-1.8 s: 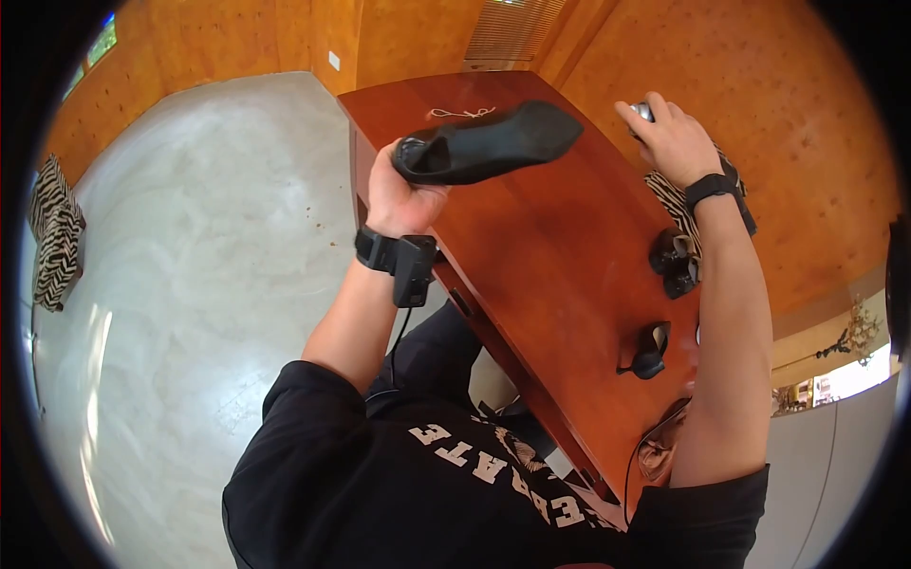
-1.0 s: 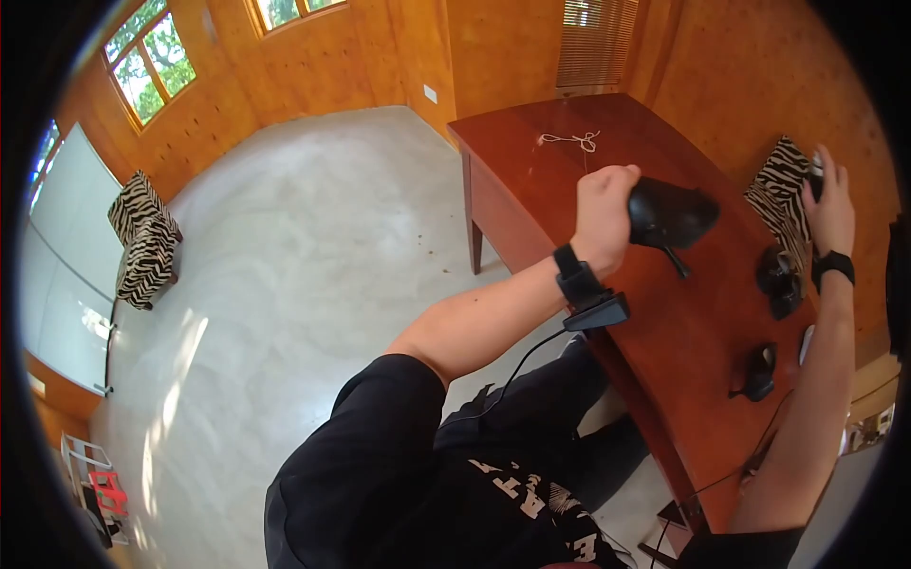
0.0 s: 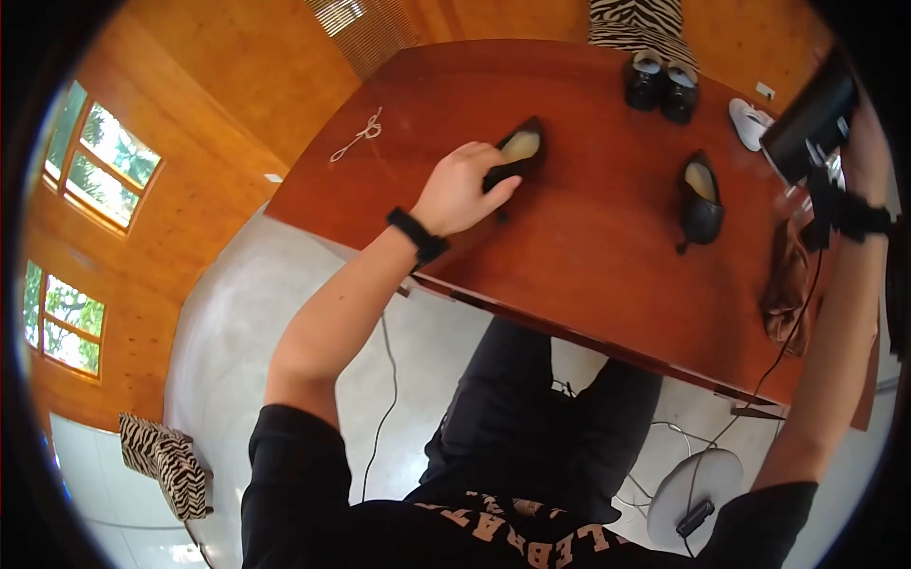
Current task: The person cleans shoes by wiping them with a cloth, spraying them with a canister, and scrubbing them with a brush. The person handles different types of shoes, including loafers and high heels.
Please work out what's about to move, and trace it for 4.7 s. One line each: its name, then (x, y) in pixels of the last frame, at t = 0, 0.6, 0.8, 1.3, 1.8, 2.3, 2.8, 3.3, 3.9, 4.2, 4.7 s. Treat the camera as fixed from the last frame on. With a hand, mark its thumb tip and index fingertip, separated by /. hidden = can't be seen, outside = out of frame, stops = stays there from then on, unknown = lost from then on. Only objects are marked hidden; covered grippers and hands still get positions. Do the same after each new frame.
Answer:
black high-heeled pump: (699, 199) (699, 199) (699, 199) (699, 199) (699, 199) (622, 153) (598, 143) (605, 150) (608, 162) (612, 148) (578, 120)
black spray can: (811, 121) (800, 144) (784, 149) (791, 156) (783, 161) (733, 133) (697, 143) (702, 138) (675, 143) (693, 128) (667, 148)
left hand: (512, 180)/(499, 173) (591, 226)/(610, 204) (690, 331)/(706, 315) (697, 330)/(743, 310) (700, 259)/(711, 202) (616, 174)/(616, 169) (573, 184)/(572, 163) (549, 214)/(553, 202) (551, 208)/(551, 211) (549, 204)/(553, 194) (564, 137)/(556, 140)

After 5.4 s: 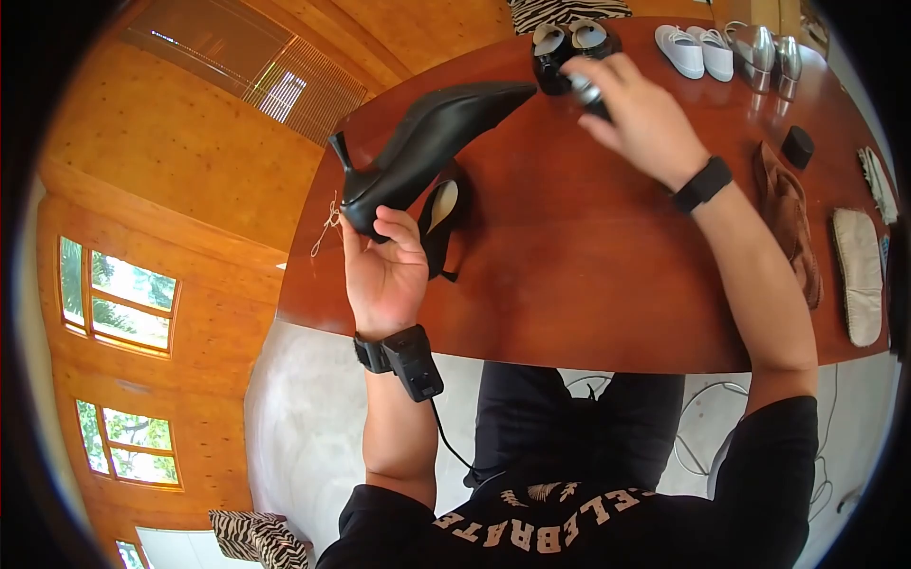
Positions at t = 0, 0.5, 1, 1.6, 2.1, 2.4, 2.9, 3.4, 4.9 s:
black high-heeled pump: (443, 220) (443, 220) (443, 220) (443, 220) (429, 222) (406, 207) (402, 220) (412, 242) (385, 237)
black high-heeled pump: (423, 145) (549, 173) (540, 185) (530, 179) stops
black spray can: (594, 97) (602, 87) (569, 151) (563, 174) (550, 179) (523, 227) (555, 146) (545, 167) (529, 208)
left hand: (343, 209)/(361, 203) (554, 242)/(534, 213) (531, 242)/(532, 208) (489, 233)/(470, 185) (429, 260)/(414, 243) (408, 254)/(403, 244) (401, 289)/(386, 287) (404, 321)/(382, 326) (358, 282)/(371, 273)
right hand: (593, 118)/(571, 69) (598, 109)/(566, 53) (586, 173)/(541, 137) (582, 199)/(532, 165) (565, 208)/(508, 174) (556, 263)/(479, 236) (558, 169)/(514, 120) (540, 188)/(495, 127) (542, 234)/(486, 186)

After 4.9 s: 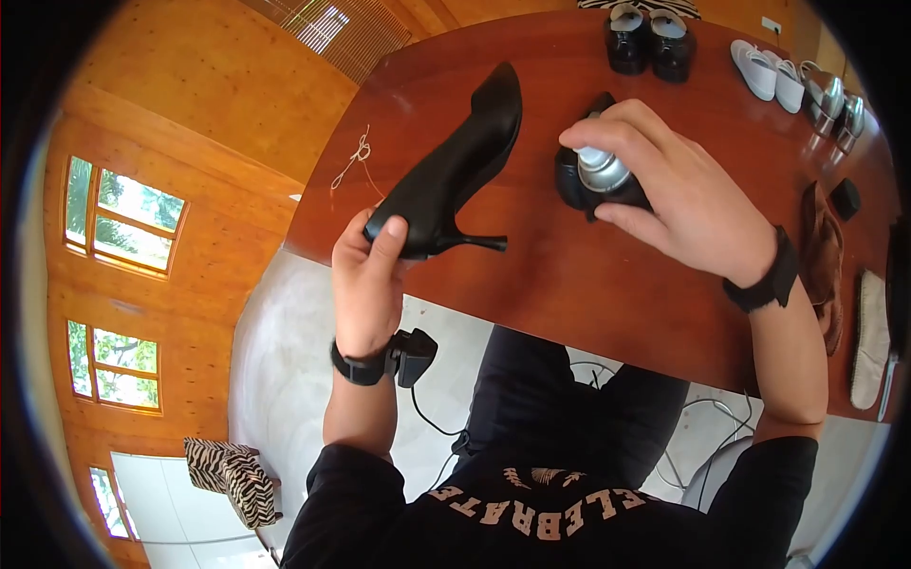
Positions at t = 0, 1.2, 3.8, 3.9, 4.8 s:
black high-heeled pump: (453, 171) (449, 136) hidden (456, 172) (467, 170)
black spray can: (612, 178) (650, 114) hidden hidden hidden
left hand: (397, 220)/(410, 212) (368, 212)/(406, 182) unknown
right hand: (614, 210)/(575, 142) (645, 141)/(617, 68) unknown

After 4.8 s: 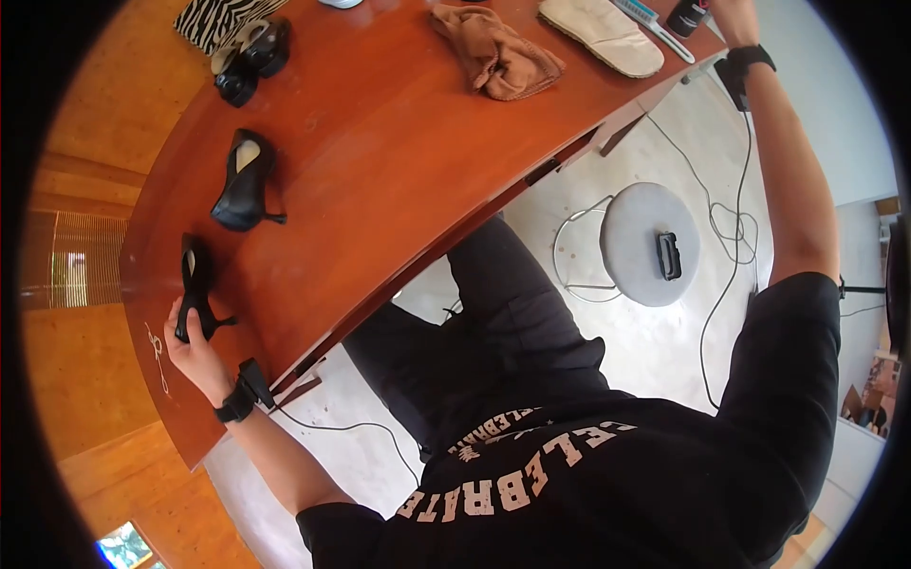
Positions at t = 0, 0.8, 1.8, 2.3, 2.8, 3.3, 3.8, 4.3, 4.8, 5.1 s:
black high-heeled pump: (245, 181) (245, 181) (245, 181) (254, 168) (263, 155) (272, 164) (268, 149) (273, 166) (265, 171) (264, 173)
black spray can: (688, 14) (672, 4) stops
white scrub brush with blue label: (652, 24) (652, 24) hidden hidden hidden (245, 81) (282, 165) (288, 128) (286, 120) (284, 119)
brown cloth: (497, 54) (471, 48) (541, 57) stops
left hand: (189, 310)/(186, 301) (195, 306)/(195, 310) (186, 284)/(161, 262) unknown
right hand: outside (460, 74)/(442, 45) (589, 24)/outside unknown

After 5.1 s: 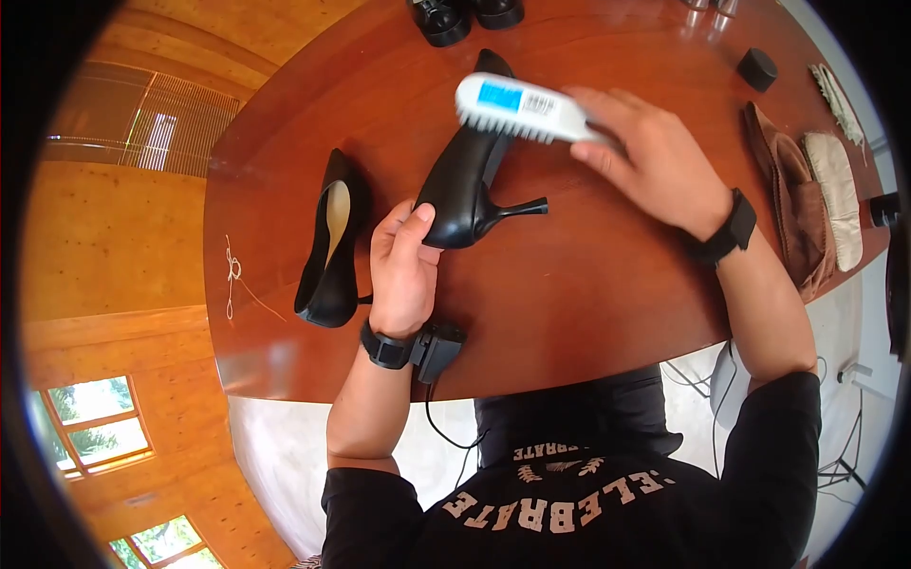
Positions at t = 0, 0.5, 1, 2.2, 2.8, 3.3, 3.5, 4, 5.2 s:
black high-heeled pump: (468, 161) (486, 168) (485, 171) (480, 170) (461, 203) (453, 181) (447, 196) (457, 185) (458, 202)
white scrub brush with blue label: (527, 110) (552, 88) (546, 96) (539, 104) (517, 140) (556, 81) (518, 159) (551, 77) (538, 94)
left hand: (417, 210)/(448, 196) (438, 216)/(458, 202) (441, 220)/(461, 209) (454, 224)/(460, 227) (441, 224)/(412, 260) (403, 191)/(413, 225) (419, 195)/(433, 215) (443, 220)/(422, 247) (396, 219)/(393, 245)
right hand: (581, 149)/(571, 100) (594, 133)/(585, 90) (592, 138)/(584, 98) (591, 144)/(576, 102) (575, 177)/(550, 121) (590, 140)/(594, 95) (573, 202)/(558, 148) (594, 124)/(581, 68) (594, 137)/(565, 81)

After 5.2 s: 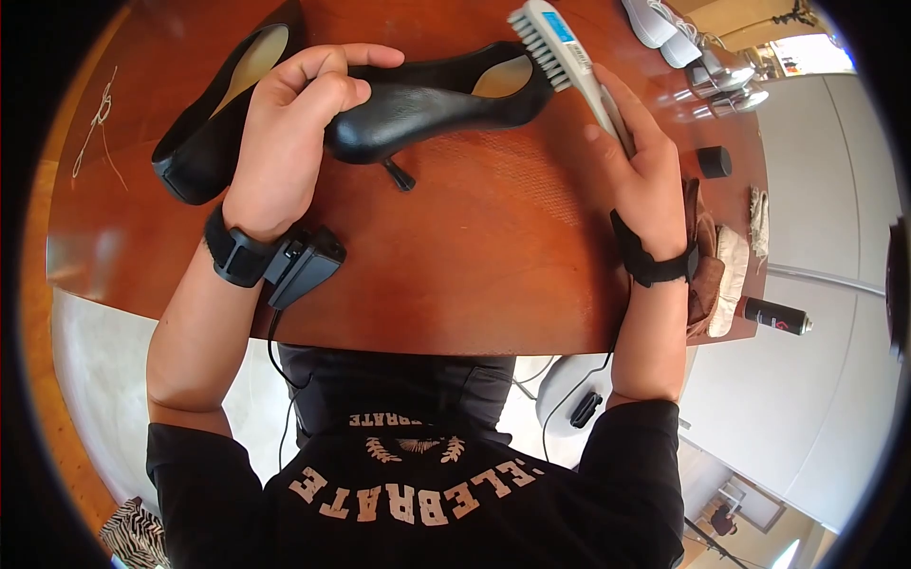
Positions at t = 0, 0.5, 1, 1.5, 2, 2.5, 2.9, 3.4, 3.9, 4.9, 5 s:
black high-heeled pump: (441, 102) (434, 89) (436, 76) (428, 77) (442, 81) (461, 92) (472, 105) (464, 111) (468, 105) (473, 160) (472, 163)
white scrub brush with blue label: (568, 61) (579, 55) (591, 52) (553, 55) (588, 54) (595, 51) (565, 57) (563, 58) (572, 60) (550, 88) (548, 87)
left hand: (351, 84)/(327, 114) (338, 68)/(325, 92) (352, 61)/(370, 70) (351, 56)/(380, 64) (361, 59)/(382, 71) (388, 79)/(382, 96) (433, 142)/(428, 48) (454, 192)/(459, 110) (448, 179)/(447, 104) (425, 247)/(430, 144) (424, 248)/(433, 147)
right hand: (590, 126)/(601, 69) (577, 134)/(602, 67) (580, 129)/(601, 84) (563, 139)/(583, 81) (595, 112)/(609, 82) (607, 108)/(622, 83) (592, 116)/(604, 84) (593, 114)/(603, 81) (607, 107)/(613, 82) (628, 150)/(627, 107) (627, 145)/(627, 103)

